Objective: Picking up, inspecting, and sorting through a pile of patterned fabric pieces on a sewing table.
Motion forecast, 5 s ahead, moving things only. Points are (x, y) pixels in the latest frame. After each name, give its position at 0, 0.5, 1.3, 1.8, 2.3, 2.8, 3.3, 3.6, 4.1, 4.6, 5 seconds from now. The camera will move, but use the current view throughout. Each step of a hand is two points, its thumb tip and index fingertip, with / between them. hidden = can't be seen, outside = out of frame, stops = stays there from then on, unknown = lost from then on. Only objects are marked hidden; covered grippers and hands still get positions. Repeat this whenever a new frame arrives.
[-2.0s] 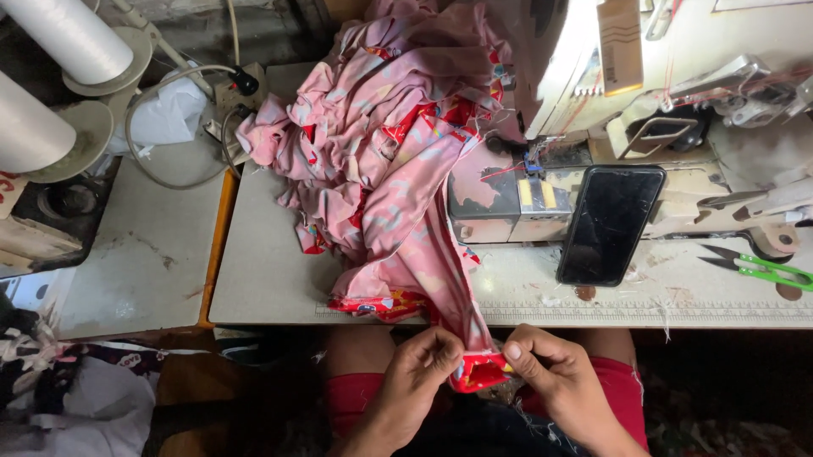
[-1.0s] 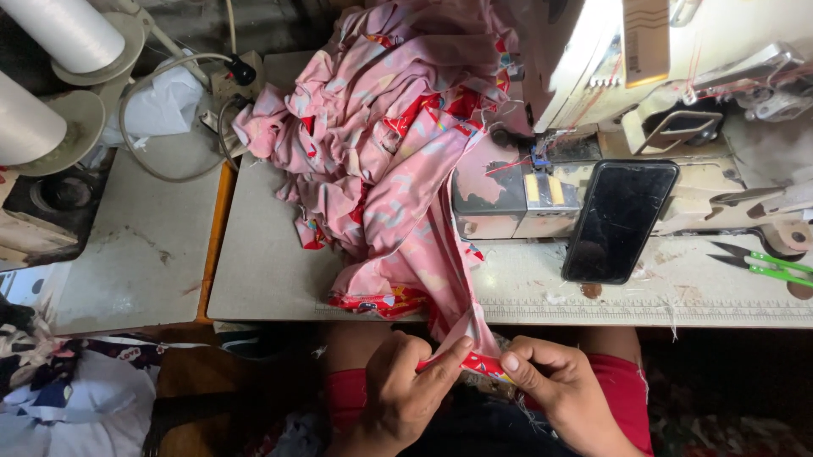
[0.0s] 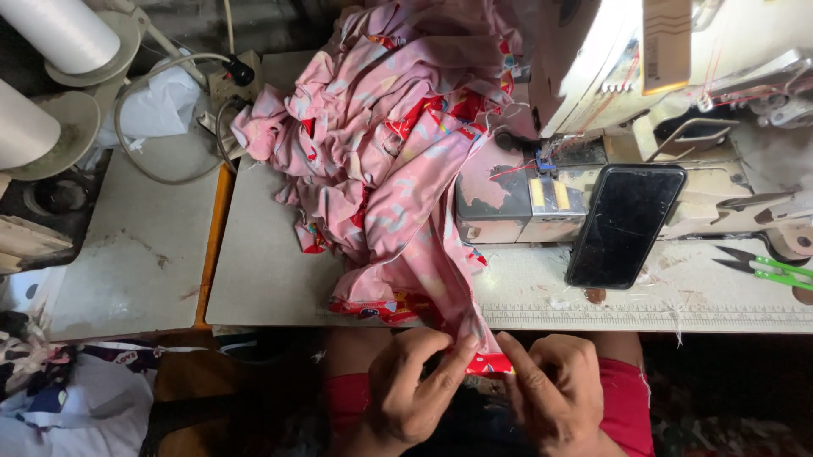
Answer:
pink garment with red patterned hem: (414, 254) (418, 242) (471, 220) (472, 217) (475, 207) (453, 193) (439, 199) (432, 218) (436, 219) (453, 240) (452, 230)
left hand: (464, 347)/(468, 336) (471, 326)/(479, 314) (519, 134)/(514, 131) (522, 129)/(518, 120) (515, 110)/(512, 106) (519, 141)/(510, 134) (512, 145)/(505, 155) (545, 148)/(523, 161) (516, 151)/(491, 149) (524, 217)/(507, 207) (510, 203)/(505, 183)
right hand: (511, 367)/(510, 334) (541, 349)/(530, 318) (547, 222)/(535, 266) (550, 224)/(532, 261) (551, 214)/(529, 256) (435, 253)/(427, 219) (576, 194)/(551, 161) (560, 187)/(530, 166) (542, 196)/(530, 201) (521, 283)/(516, 290) (520, 278)/(515, 284)

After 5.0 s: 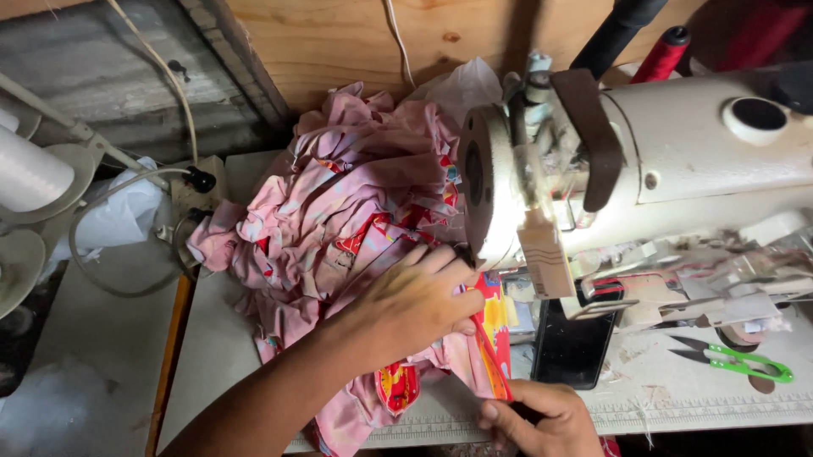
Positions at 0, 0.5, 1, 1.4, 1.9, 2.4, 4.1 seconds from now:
pink garment with red patterned hem: (413, 358) (405, 350) (412, 373) (427, 291) (417, 370) (424, 363) (416, 351)
left hand: (468, 327)/(459, 309) (450, 296)/(434, 299) (478, 355)/(464, 340) (507, 379)/(465, 375) (469, 334)/(459, 343) (454, 319)/(450, 330) (465, 243)/(445, 268)
right hand: (486, 406)/(481, 410) (482, 348)/(473, 332) (491, 404)/(487, 415) (484, 376)/(477, 360) (485, 363)/(481, 351) (485, 371)/(481, 360) outside

